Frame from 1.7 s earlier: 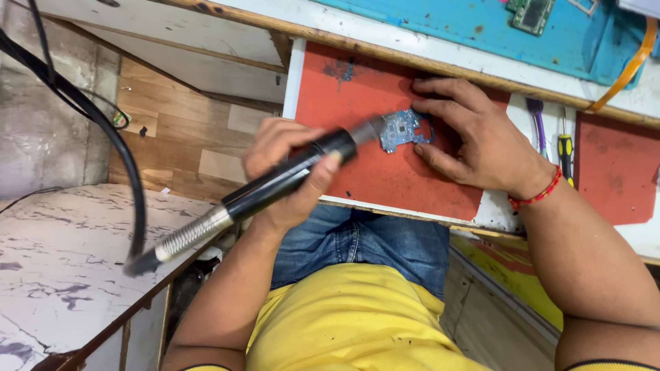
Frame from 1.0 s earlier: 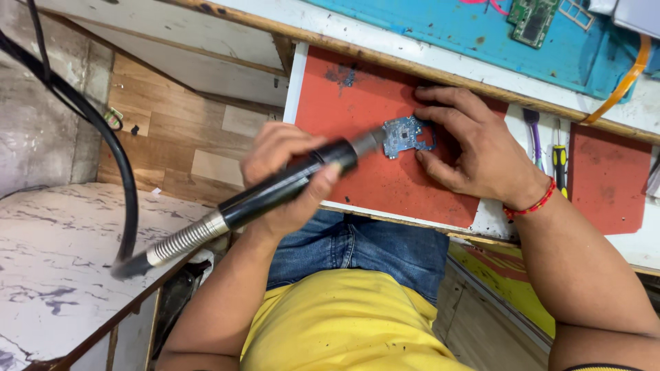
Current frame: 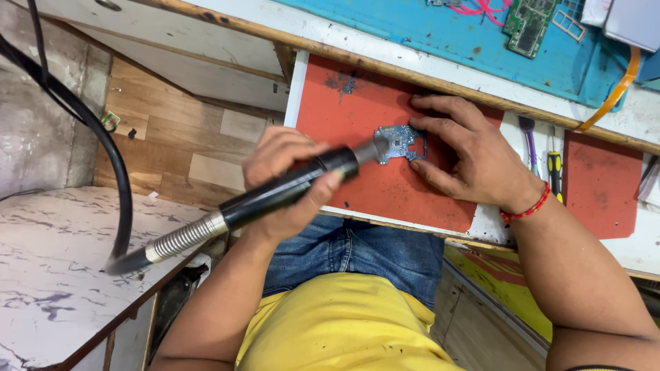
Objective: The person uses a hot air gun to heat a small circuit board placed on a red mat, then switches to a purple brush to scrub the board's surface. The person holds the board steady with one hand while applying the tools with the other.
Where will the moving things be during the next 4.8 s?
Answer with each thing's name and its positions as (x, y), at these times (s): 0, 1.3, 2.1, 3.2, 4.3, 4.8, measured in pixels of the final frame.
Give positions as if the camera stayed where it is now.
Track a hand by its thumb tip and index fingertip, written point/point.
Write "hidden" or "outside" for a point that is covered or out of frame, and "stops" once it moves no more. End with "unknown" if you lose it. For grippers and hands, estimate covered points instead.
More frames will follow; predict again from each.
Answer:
black hot air gun: (275, 194) (290, 203) (283, 201) (284, 202) stops

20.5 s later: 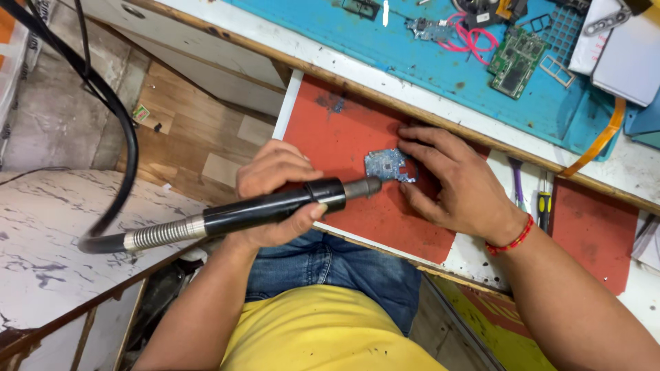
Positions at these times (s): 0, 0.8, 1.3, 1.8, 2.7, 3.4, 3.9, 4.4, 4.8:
black hot air gun: (261, 209) (260, 205) (264, 201) (261, 200) (270, 212) (261, 205) (259, 204) (261, 206) (252, 199)
left hand: (325, 198)/(314, 170) (325, 205)/(311, 175) (329, 200)/(316, 172) (329, 198)/(315, 167) (331, 204)/(320, 176) (323, 193)/(311, 168) (322, 200)/(311, 173) (324, 198)/(313, 171) (313, 191)/(304, 167)

